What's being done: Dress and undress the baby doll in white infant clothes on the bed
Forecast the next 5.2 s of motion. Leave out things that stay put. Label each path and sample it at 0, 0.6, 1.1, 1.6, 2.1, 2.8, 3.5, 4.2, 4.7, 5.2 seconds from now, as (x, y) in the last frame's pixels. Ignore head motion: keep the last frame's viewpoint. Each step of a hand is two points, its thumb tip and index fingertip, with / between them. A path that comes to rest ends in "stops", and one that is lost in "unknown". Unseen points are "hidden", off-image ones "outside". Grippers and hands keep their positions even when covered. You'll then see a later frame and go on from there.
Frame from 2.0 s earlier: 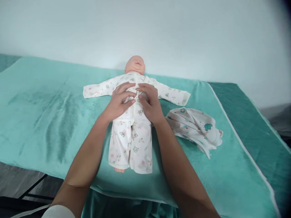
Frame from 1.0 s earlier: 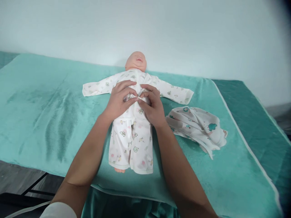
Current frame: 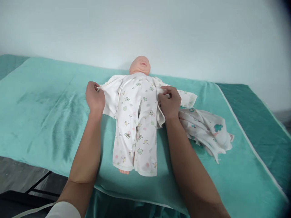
baby doll: (137, 102) (137, 102) (137, 102) (137, 103) (138, 104) (144, 103) (140, 103) (143, 101) (137, 100) (134, 97)
white baby shirt with pastel print: (113, 96) (114, 98) (113, 101) (112, 104) (115, 102) (119, 101) (114, 102) (118, 102) (165, 103) (164, 102)
left hand: (97, 92)/(98, 87) (120, 88)/(123, 82) (111, 85)/(115, 80) (110, 84)/(113, 79) (107, 85)/(112, 82) (106, 89)/(110, 85) (107, 87)/(108, 81) (118, 86)/(123, 77) (161, 89)/(160, 89) (158, 90)/(159, 89)
right hand: (162, 95)/(162, 89) (155, 93)/(153, 84) (167, 90)/(162, 83) (118, 84)/(115, 82) (121, 89)/(119, 83) (123, 80)/(123, 79) (116, 81)/(115, 80) (168, 93)/(165, 83) (170, 90)/(172, 86) (171, 91)/(171, 89)

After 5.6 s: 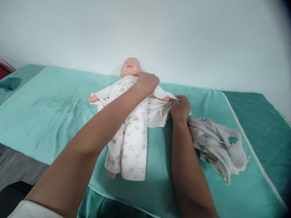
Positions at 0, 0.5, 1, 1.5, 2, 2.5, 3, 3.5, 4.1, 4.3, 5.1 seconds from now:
white baby pants with pastel print: (130, 137) (130, 137) (130, 137) (125, 133) (126, 136) (125, 141) (124, 146) (126, 147) (125, 153) (125, 154) (123, 186)
left hand: (147, 89)/(152, 86) (148, 90)/(152, 87) (150, 94)/(153, 90) (132, 93)/(128, 90) (138, 98)/(134, 98) (118, 109)/(115, 113) (118, 126)/(112, 123) (117, 125)/(114, 124) (116, 144)/(111, 138) (118, 178)/(115, 140) (108, 187)/(116, 171)
right hand: (175, 101)/(173, 98) (180, 99)/(182, 95) (174, 95)/(174, 90) (139, 101)/(141, 91) (134, 106)/(142, 103) (143, 111)/(155, 119) (137, 133)/(144, 130) (139, 131)/(143, 128) (138, 144)/(142, 140) (128, 166)/(140, 138) (127, 198)/(139, 188)

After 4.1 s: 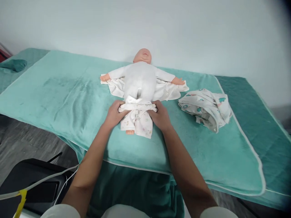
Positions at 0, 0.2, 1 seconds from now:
white baby pants with pastel print: (137, 117) (137, 118) (141, 134)
left hand: (129, 111)/(124, 108) (134, 133)/(129, 108) (128, 137)/(133, 126)
right hand: (148, 111)/(151, 109) (141, 127)/(148, 108) (147, 136)/(152, 134)

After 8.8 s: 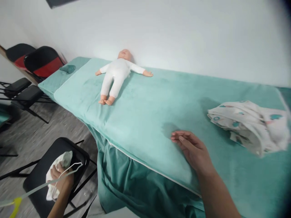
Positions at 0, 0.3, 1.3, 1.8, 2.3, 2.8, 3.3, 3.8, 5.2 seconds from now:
white baby shirt with pastel print: (58, 174) (65, 160) stops
white baby shirt with teal print: (250, 125) (250, 125) (250, 125) (250, 125) (250, 125) (243, 114) (273, 118) (290, 87) (177, 111)
white baby pants with teal print: hidden hidden hidden hidden hidden hidden hidden (279, 156) (241, 141)
left hand: (73, 165)/(64, 160) (101, 158)/(98, 150) unknown
right hand: (179, 135)/(176, 133) (186, 131)/(186, 127) unknown

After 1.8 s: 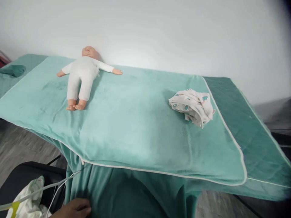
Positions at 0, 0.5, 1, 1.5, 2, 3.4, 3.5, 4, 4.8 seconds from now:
white baby shirt with teal print: (192, 105) (192, 105) (190, 101) (205, 102) (208, 79) (147, 107) (147, 107) (146, 106) (141, 106)
white baby pants with teal print: hidden hidden hidden hidden (211, 127) (191, 122) (199, 120) (200, 127) (202, 129)
left hand: (92, 207)/outside (101, 194)/(101, 196) (163, 109)/(164, 106) (179, 116)/(176, 100) (176, 110)/(172, 95) (129, 89)/(126, 88) (129, 89)/(127, 89) (127, 90)/(125, 89) (125, 103)/(122, 89)

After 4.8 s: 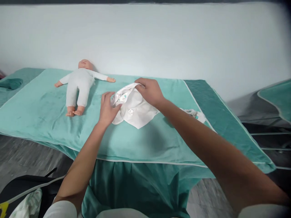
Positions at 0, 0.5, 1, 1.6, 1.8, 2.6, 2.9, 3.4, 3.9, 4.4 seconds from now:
white baby shirt with teal print: (134, 107) (128, 104) (129, 94) (132, 107) (131, 112) (130, 103) stops
left hand: (120, 105)/(117, 94) (109, 78)/(112, 74) (100, 76)/(100, 71) (107, 91)/(106, 88) (126, 108)/(127, 105) (120, 94)/(118, 88) (123, 93)/(119, 90) (124, 106)/(122, 101) (124, 109)/(124, 112) (138, 120)/(136, 118)
right hand: (137, 86)/(132, 87) (143, 70)/(135, 73) (163, 70)/(156, 72) (152, 89)/(152, 86) (132, 106)/(131, 99) (133, 94)/(137, 86) (132, 94)/(136, 90) (134, 115)/(134, 108) (149, 109)/(151, 114) (164, 98)/(165, 97)

